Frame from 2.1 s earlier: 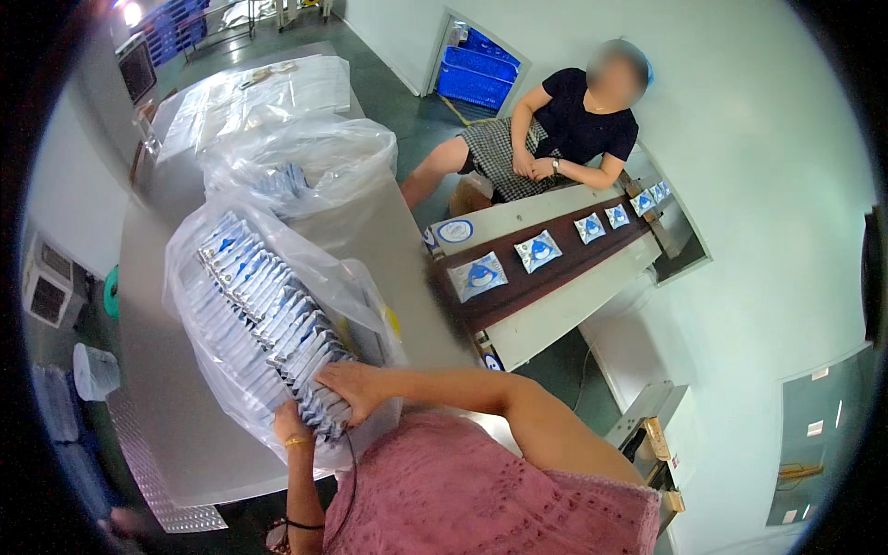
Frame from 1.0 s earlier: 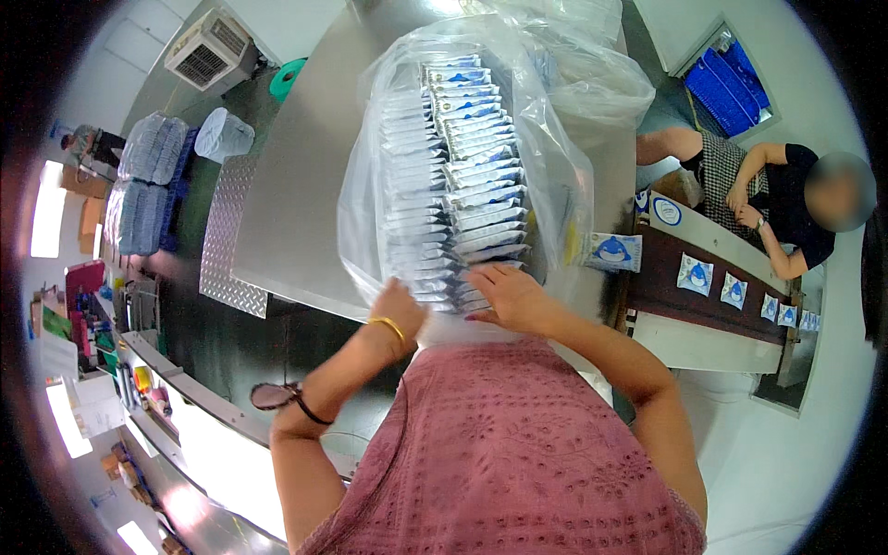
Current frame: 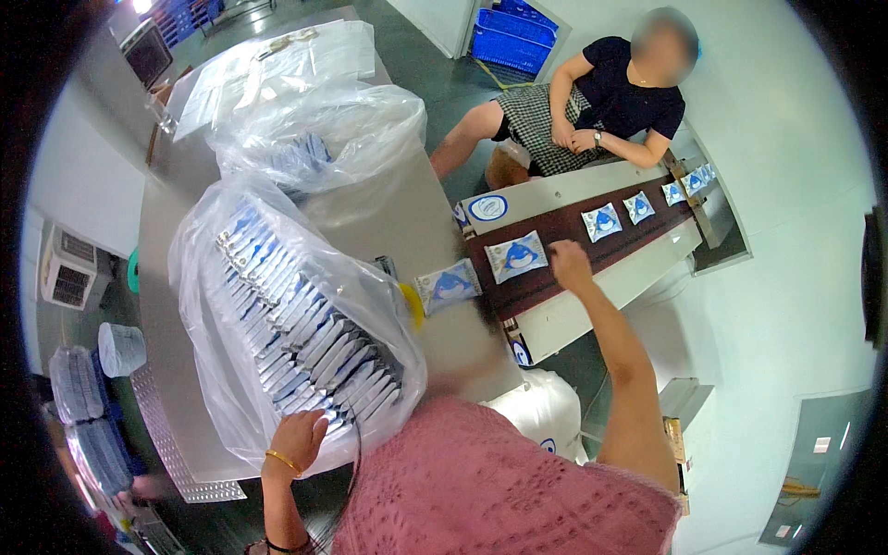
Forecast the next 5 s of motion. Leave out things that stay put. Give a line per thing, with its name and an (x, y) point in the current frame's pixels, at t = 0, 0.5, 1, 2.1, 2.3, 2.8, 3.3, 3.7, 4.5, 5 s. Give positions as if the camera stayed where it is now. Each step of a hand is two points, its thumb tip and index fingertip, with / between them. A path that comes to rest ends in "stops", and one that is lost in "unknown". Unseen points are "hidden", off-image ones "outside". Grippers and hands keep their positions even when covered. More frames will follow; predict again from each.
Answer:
bunch of blue and white packets: (601, 222) (561, 245) (446, 298) (324, 421) (324, 418) (331, 426) hidden hidden hidden hidden
bunch of blue and white packets: hidden hidden hidden hidden hidden (619, 218) (619, 218) (603, 221) (448, 286) (469, 352)
left hand: (326, 423)/(323, 416) (322, 428)/(318, 418) (309, 427)/(304, 415) (301, 470)/(298, 465) (320, 478)/(311, 454) (341, 415)/(324, 389) (341, 421)/(319, 394) (341, 425)/(318, 400) (344, 422)/(323, 396) (326, 413)/(324, 400)
right hand: (556, 259)/(555, 248) (570, 248)/(562, 227) (451, 313)/(438, 286) (324, 435)/(305, 423) (327, 440)/(308, 429) (404, 383)/(394, 358) (537, 268)/(537, 259) (589, 235)/(589, 221) (464, 294)/(445, 273) (468, 353)/(468, 319)

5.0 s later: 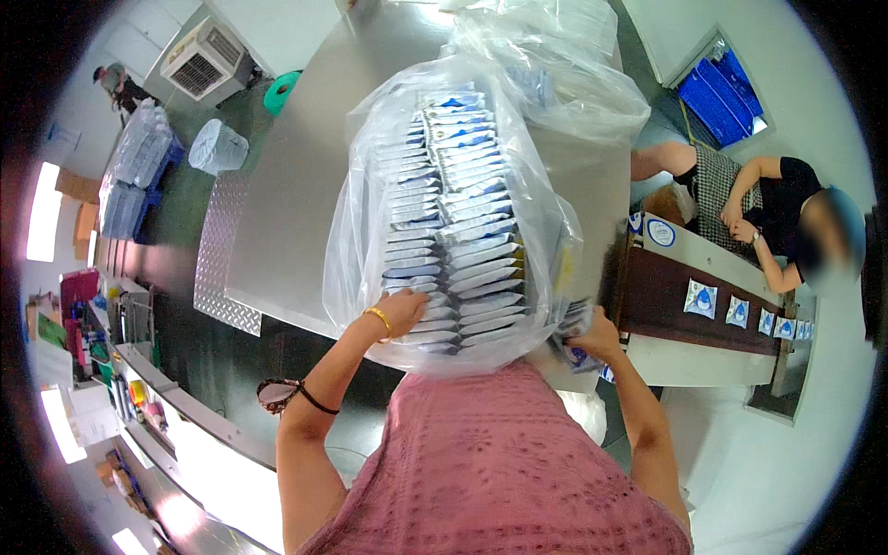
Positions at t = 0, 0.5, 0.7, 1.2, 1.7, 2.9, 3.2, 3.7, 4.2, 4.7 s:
bunch of blue and white packets: (580, 337) (397, 249) (405, 280) (415, 285) (413, 285) hidden hidden hidden hidden hidden
bunch of blue and white packets: hidden hidden hidden hidden (768, 321) (712, 299) (696, 298) (583, 290) (597, 330) (397, 222)
left hand: (423, 312)/(426, 300) (406, 314)/(413, 302) (383, 293)/(379, 271) (437, 268)/(435, 251) (434, 273)/(419, 255) (420, 275)/(412, 256) (422, 276)/(414, 256) (426, 275)/(416, 256) (402, 252)/(405, 254) (347, 225)/(355, 221)
right hand: (573, 338)/(589, 310) (407, 271)/(423, 212) (409, 299)/(407, 255) (424, 334)/(420, 296) (576, 316)/(581, 305) (706, 305)/(713, 287) (691, 302)/(694, 285) (583, 300)/(584, 276) (596, 346)/(603, 311) (414, 248)/(404, 196)

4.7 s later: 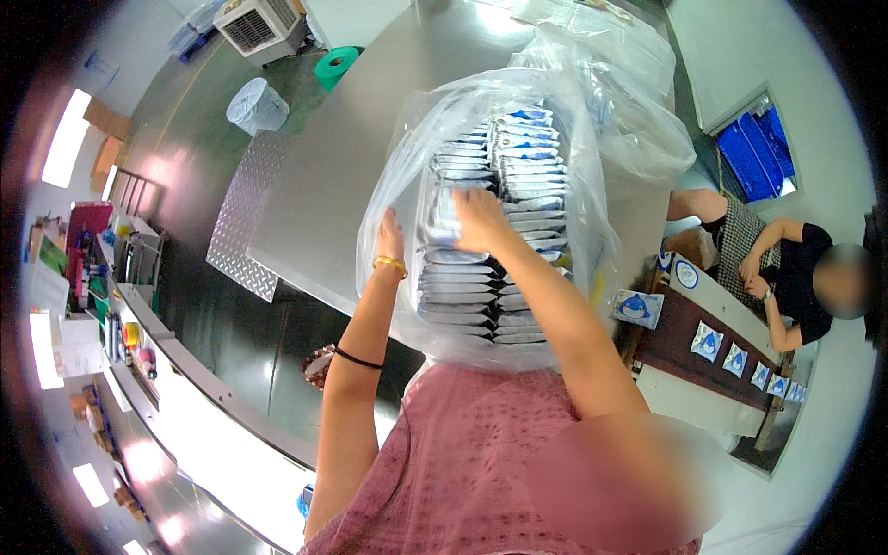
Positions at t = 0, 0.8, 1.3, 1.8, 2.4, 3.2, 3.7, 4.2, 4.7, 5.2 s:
bunch of blue and white packets: hidden (741, 358) (741, 358) (727, 347) (663, 327) (600, 351) (462, 166) (453, 184) (451, 174) hidden
left hand: (392, 210)/(398, 207) (459, 227)/(460, 207) (451, 222)/(451, 205) (445, 225)/(445, 207) (450, 229)/(451, 210) (456, 216)/(453, 210) (415, 186)/(422, 188) (453, 189)/(448, 171) (450, 188)/(446, 167) unknown
right hand: (458, 246)/(457, 193) (505, 338)/(514, 296) (662, 339)/(671, 328) (709, 340)/(717, 328) (670, 338)/(674, 319) (596, 356)/(617, 335) (471, 195)/(487, 137) (453, 242)/(466, 194) (602, 322)/(620, 301) (625, 341)/(637, 328)

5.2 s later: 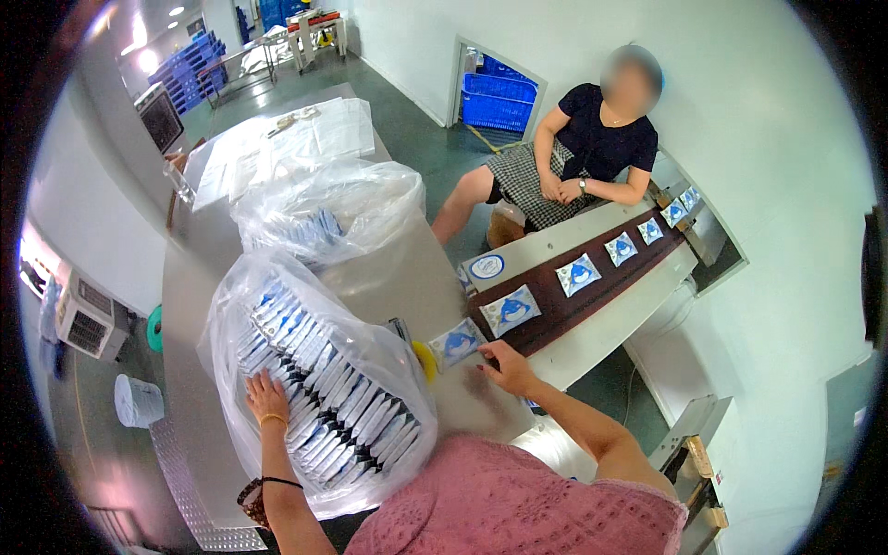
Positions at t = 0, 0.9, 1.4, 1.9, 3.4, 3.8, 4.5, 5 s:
bunch of blue and white packets: (620, 248) (555, 278) (439, 334) (446, 403) hidden hidden hidden hidden
bunch of blue and white packets: hidden hidden hidden hidden (554, 262) (554, 262) (480, 322) (451, 388)
right hand: (483, 368)/(483, 350) (536, 289)/(527, 279) (473, 342)/(459, 327) (479, 417)/(474, 384) (383, 412)/(368, 385) (506, 364)/(501, 353) (502, 330)/(494, 320) (479, 402)/(464, 378)

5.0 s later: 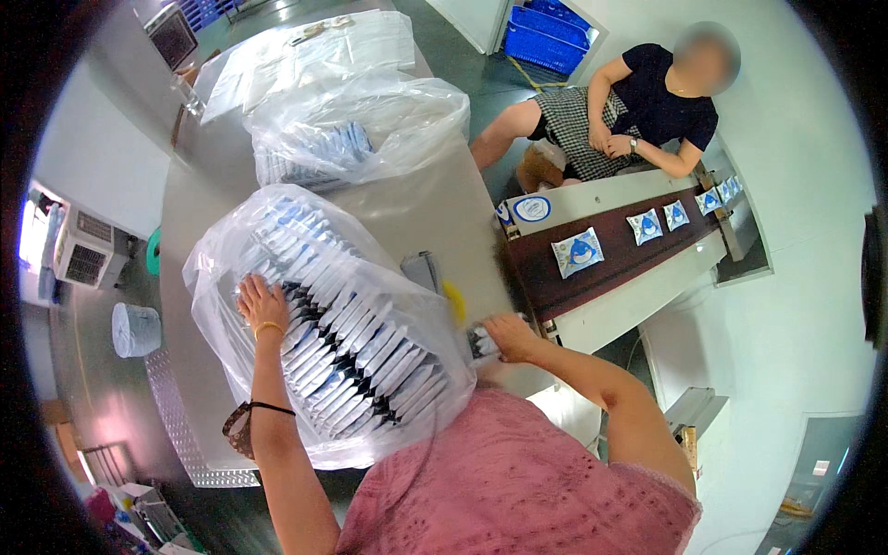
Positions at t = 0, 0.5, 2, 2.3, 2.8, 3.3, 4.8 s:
large clear plastic bag of packets: (326, 330) (326, 330) (295, 324) (272, 319) (305, 308) (325, 312) (323, 314)
bunch of blue and white packets: (486, 343) (518, 295) (225, 273) (232, 270) (242, 253) (242, 253) hidden
bunch of blue and white packets: hidden hidden hidden hidden hidden (477, 286) (522, 334)
left hand: (276, 287)/(253, 276) (276, 286)/(253, 272) (237, 294)/(230, 283) (205, 287)/(203, 283) (221, 285)/(227, 269) (242, 395)/(251, 384) (444, 430)/(433, 411)
right hand: (500, 353)/(488, 325) (537, 313)/(522, 278) (263, 272)/(243, 249) (266, 266)/(247, 246) (299, 210)/(325, 188) (474, 236)/(467, 223) (520, 348)/(527, 313)

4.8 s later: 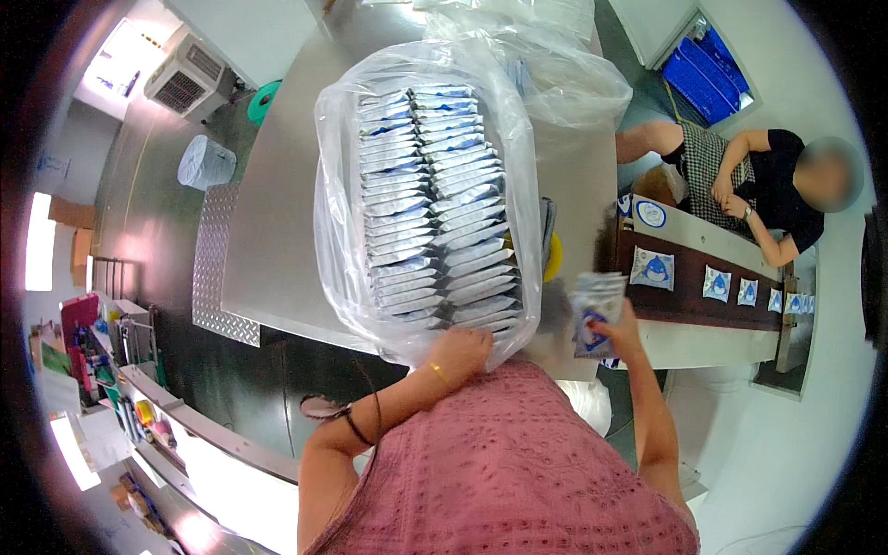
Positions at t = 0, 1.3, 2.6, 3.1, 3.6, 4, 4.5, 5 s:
large clear plastic bag of packets: (430, 205) (447, 194) (465, 197) (464, 194) (460, 193) (447, 202) (445, 202) (448, 195)
bunch of blue and white packets: (598, 315) (447, 107) stops
bunch of blue and white packets: hidden hidden (687, 279) (573, 268) (585, 302) (449, 163) (452, 141) (463, 148)
left hand: (487, 368)/(486, 345) (507, 376)/(521, 348) (521, 366)/(538, 350) (511, 353)/(531, 337) (510, 367)/(519, 327) (509, 370)/(512, 357) (508, 370)/(514, 356) (514, 376)/(524, 342)
right hand: (590, 327)/(608, 300) (541, 134)/(558, 97) (692, 279)/(693, 264) (581, 281)/(576, 258) (578, 321)/(605, 290) (480, 193)/(478, 122) (454, 165)/(441, 96) (515, 196)/(532, 144)

